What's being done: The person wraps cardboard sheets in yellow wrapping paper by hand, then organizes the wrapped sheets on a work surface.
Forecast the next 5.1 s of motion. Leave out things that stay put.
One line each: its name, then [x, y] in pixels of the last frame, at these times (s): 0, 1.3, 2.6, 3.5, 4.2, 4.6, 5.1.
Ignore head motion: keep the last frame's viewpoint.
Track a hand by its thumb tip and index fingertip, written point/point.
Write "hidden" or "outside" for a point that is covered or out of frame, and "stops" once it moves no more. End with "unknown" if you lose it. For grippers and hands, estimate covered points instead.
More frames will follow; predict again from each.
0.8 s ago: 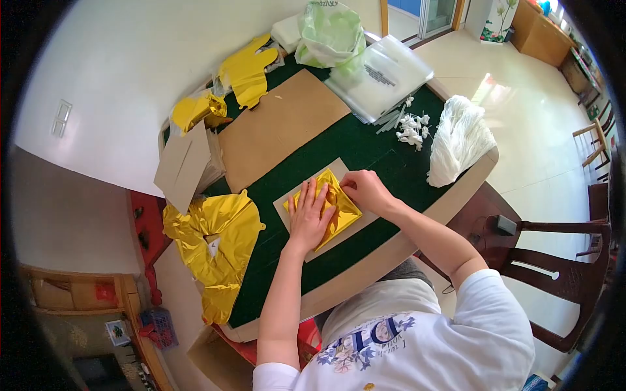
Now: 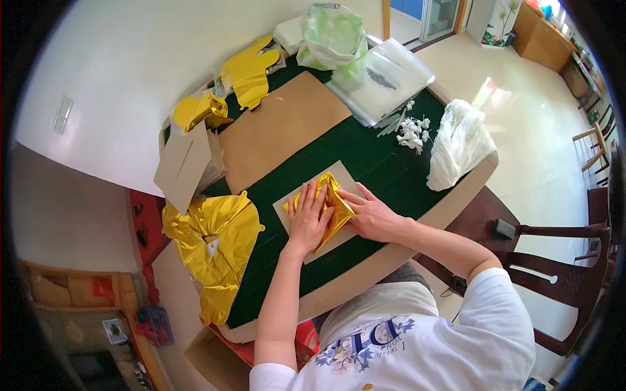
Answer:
right hand: [347, 225]/[338, 213] [351, 197]/[346, 184] [356, 222]/[345, 208] [338, 198]/[328, 179] [307, 205]/[304, 178] [361, 191]/[345, 180] [357, 237]/[354, 228]

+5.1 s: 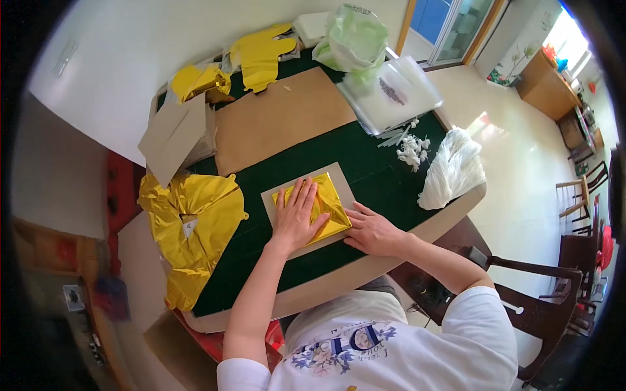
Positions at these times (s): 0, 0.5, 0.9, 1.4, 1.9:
left hand: [326, 215]/[314, 183] [326, 216]/[314, 184] [329, 219]/[315, 185] [322, 210]/[313, 183] [301, 207]/[291, 181]
right hand: [345, 242]/[342, 232] [326, 263]/[323, 239] [320, 226]/[310, 197] [301, 204]/[299, 177] [308, 201]/[309, 176]

